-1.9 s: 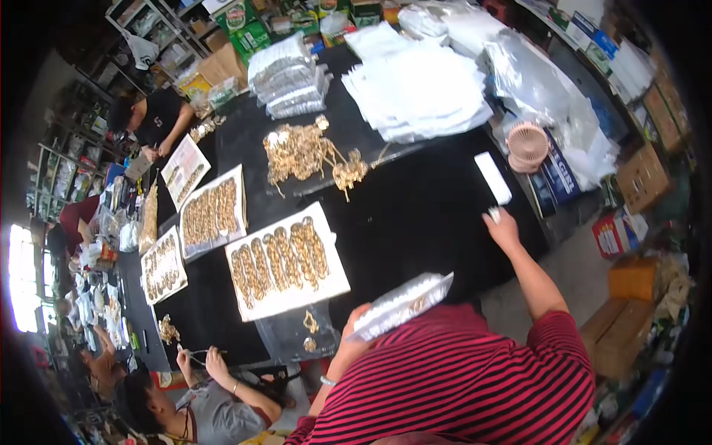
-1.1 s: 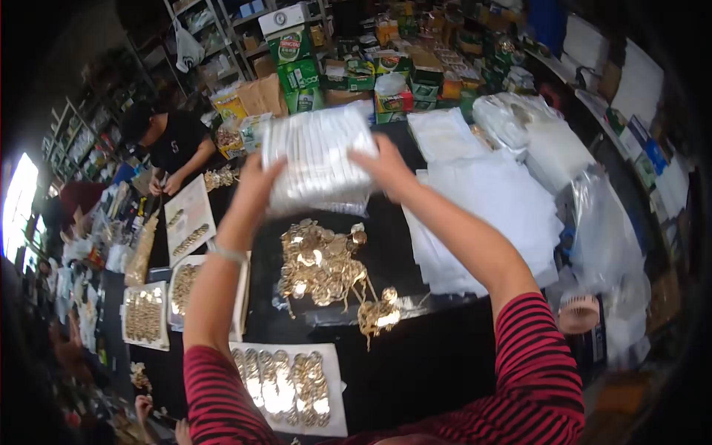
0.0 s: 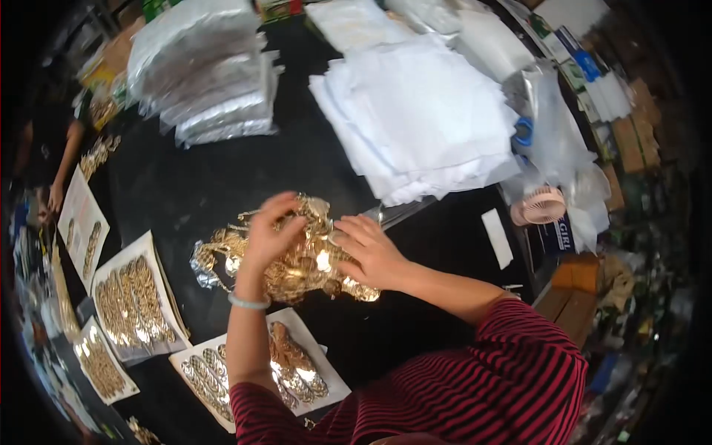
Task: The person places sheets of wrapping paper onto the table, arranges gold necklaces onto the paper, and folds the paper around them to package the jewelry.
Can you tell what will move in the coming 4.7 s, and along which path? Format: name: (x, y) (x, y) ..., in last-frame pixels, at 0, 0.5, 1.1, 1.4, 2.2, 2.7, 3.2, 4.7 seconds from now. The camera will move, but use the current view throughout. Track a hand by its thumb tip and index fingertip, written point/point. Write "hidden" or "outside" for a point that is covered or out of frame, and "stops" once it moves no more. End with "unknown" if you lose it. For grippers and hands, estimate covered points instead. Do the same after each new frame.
tangled pile of gold necklaces: (295, 256) (307, 265) stops
white wrapping paper sheet: (421, 111) (430, 104) (418, 356) (430, 338) (419, 337) stops
left hand: (300, 218)/(296, 202) (344, 321)/(331, 305) (386, 378)/(357, 365) (395, 341)/(380, 318) (443, 368)/(439, 358) (378, 289)/(370, 282) (384, 299)/(378, 294) (436, 371)/(428, 363)
right hand: (341, 252)/(339, 229) (392, 125)/(391, 122) (448, 375)/(444, 373) (363, 252)/(356, 232) (419, 308)/(421, 301) (381, 288)/(378, 293) (367, 294)/(365, 297) (446, 355)/(444, 350)

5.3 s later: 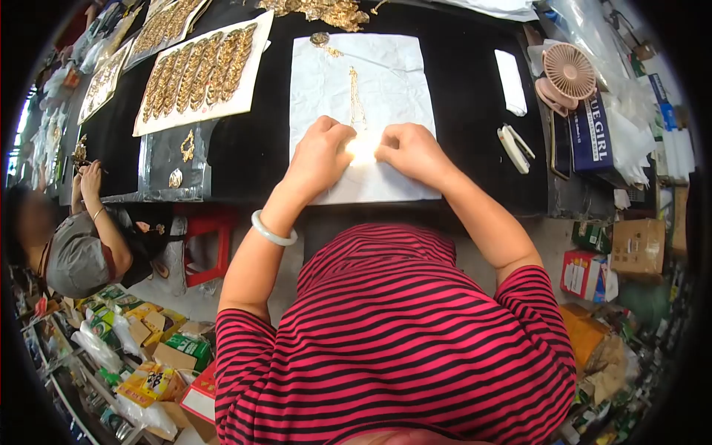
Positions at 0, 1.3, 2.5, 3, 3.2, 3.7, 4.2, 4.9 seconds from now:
gold pendant necklace: hidden (303, 67) (324, 155) stops
gold pendant necklace: hidden outside (397, 162) (398, 98) (396, 101) (405, 141) (397, 155) (397, 155)
left hand: (348, 151)/(349, 132) (298, 62)/(292, 59) (323, 114)/(318, 95) (365, 149)/(373, 128) (374, 160)/(384, 143) (366, 165)/(380, 150) (340, 109)/(347, 89) (320, 56)/(322, 41)
right hand: (381, 151)/(386, 149) outside (399, 115)/(403, 105) (404, 110)/(405, 96) (397, 101)/(401, 89) (407, 142)/(411, 138) (386, 103)/(385, 93) (363, 44)/(360, 40)

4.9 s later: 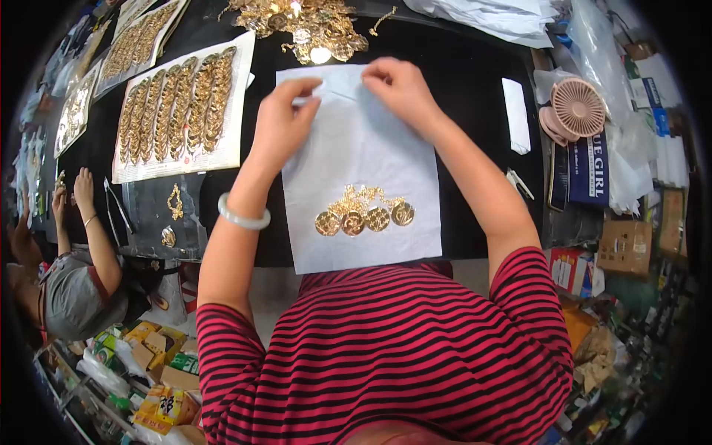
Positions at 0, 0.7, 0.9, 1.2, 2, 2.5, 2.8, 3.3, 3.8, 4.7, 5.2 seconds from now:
gold pendant necklace: hidden (294, 21) (320, 118) (328, 181) stops
gold pendant necklace: hidden (367, 21) (362, 118) (349, 168) (350, 175) stops
gold pendant necklace: hidden hidden hidden hidden (327, 22) (383, 175) (375, 177) stops
gold pendant necklace: hidden hidden hidden hidden (372, 26) (403, 170) stops
gold pendant necklace: hidden hidden hidden hidden hidden hidden hidden hidden hidden (273, 10) outside
left hand: (316, 105)/(318, 83) (295, 15)/(297, 10) (315, 124)/(314, 117) (324, 192)/(326, 187) (323, 21)/(324, 13) (376, 193)/(383, 178) (322, 118)/(319, 99) (297, 106)/(296, 88) (334, 165)/(344, 148) outside outside
right hand: (366, 85)/(361, 77) (373, 16)/(369, 15) (367, 117)/(366, 110) (359, 162)/(359, 153) (376, 21)/(375, 22) (407, 165)/(404, 156) (392, 121)/(393, 108) (314, 117)/(314, 107) (373, 162)/(365, 155) outside (320, 137)/(314, 132)

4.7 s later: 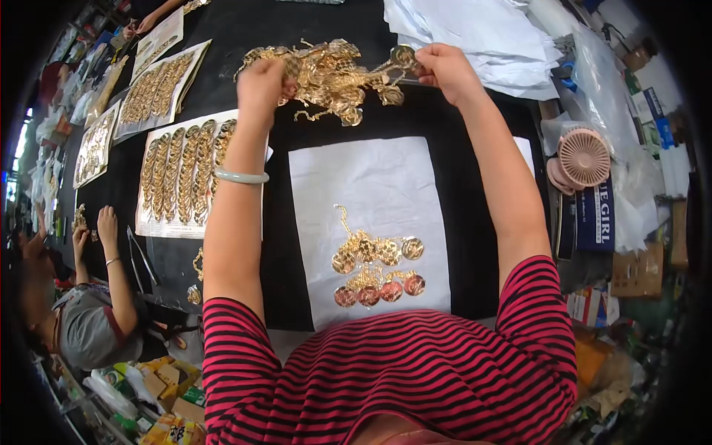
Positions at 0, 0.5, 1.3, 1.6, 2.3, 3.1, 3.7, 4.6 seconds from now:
gold pendant necklace: (287, 82) (266, 70) (291, 90) (336, 207) (334, 219) stops
gold pendant necklace: hidden hidden (408, 77) (360, 200) (360, 217) stops
gold pendant necklace: hidden hidden hidden hidden hidden (396, 125) (384, 217) (385, 219)
left hand: (282, 64)/(288, 66) (253, 69)/(259, 68) (289, 99)/(292, 91) (335, 220)/(337, 209) (369, 127)/(370, 118) (359, 241)/(363, 226) (372, 248)/(377, 226) (352, 199)/(340, 179)
right hand: (416, 57)/(412, 57) (338, 217)/(332, 211) (411, 70)/(414, 69) (365, 192)/(365, 190) (391, 107)/(396, 98) (397, 124)/(404, 125) (402, 178)/(396, 166) (423, 208)/(423, 199)

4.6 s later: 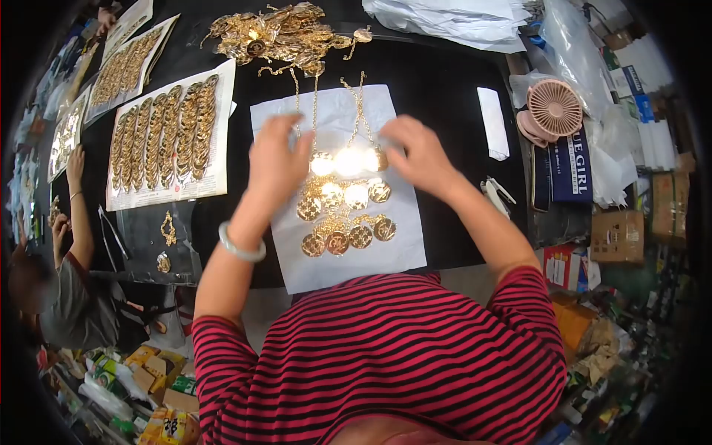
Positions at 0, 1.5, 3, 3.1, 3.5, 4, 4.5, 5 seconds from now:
white wrapping paper sheet: (338, 187) (336, 172) (341, 140) (336, 141) (334, 134) (332, 120) (319, 110) (482, 110)
left hand: (314, 139)/(302, 122) (290, 241)/(284, 237) (267, 207)/(255, 202) (263, 195)/(252, 192) (311, 187)/(305, 168) (291, 161)/(297, 140) (291, 120)/(295, 110) (287, 168)/(289, 146)
right hand: (387, 146)/(387, 136) (402, 230)/(402, 218) (407, 191)/(413, 195) (401, 186)/(407, 190) (372, 179)/(378, 172) (373, 155)/(373, 143) (348, 124)/(345, 108) (475, 110)/(482, 97)

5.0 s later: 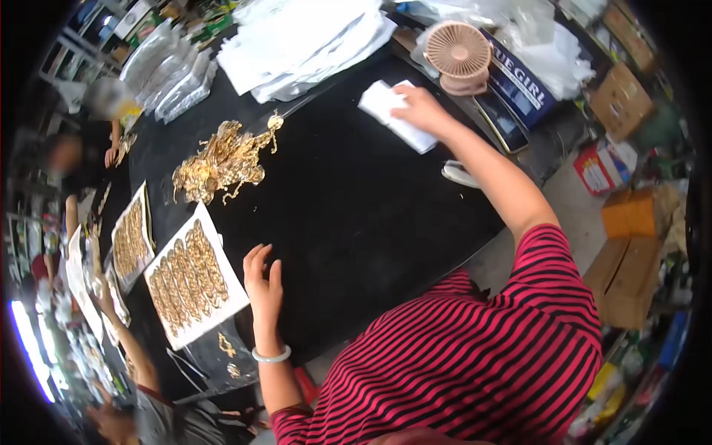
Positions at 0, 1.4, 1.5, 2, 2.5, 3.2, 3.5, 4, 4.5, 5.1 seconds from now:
white wrapping paper sheet: (395, 111) (420, 105) stops
white wrapping paper sheet: (303, 39) (339, 227) (345, 235) (342, 246) stops
gold pendant necklace: hidden hidden hidden hidden (194, 172) (347, 296) (339, 301) stops
gold pendant necklace: hidden hidden hidden hidden (233, 141) (359, 294) stops
gold pendant necklace: hidden hidden hidden hidden hidden hidden hidden (196, 174) (326, 307) (307, 312)
gold pendant necklace: hidden hidden hidden hidden hidden hidden hidden (232, 148) (371, 262) (379, 278)
left hand: (276, 264)/(268, 248) (288, 247)/(257, 228) (299, 260)/(262, 233) (231, 178)/(221, 178) (193, 168)/(193, 165) (339, 302)/(329, 291) (245, 186)/(242, 185) (198, 174)/(202, 173) (324, 316)/(323, 309) (313, 330)/(313, 322)
right hand: (391, 115)/(390, 99) (408, 228)/(399, 235) (408, 234)/(399, 241) (230, 168)/(226, 164) (227, 132)/(225, 127) (358, 275)/(361, 269) (257, 167)/(259, 163) (233, 159)/(230, 151) (364, 254)/(366, 249) (380, 274)/(378, 268)

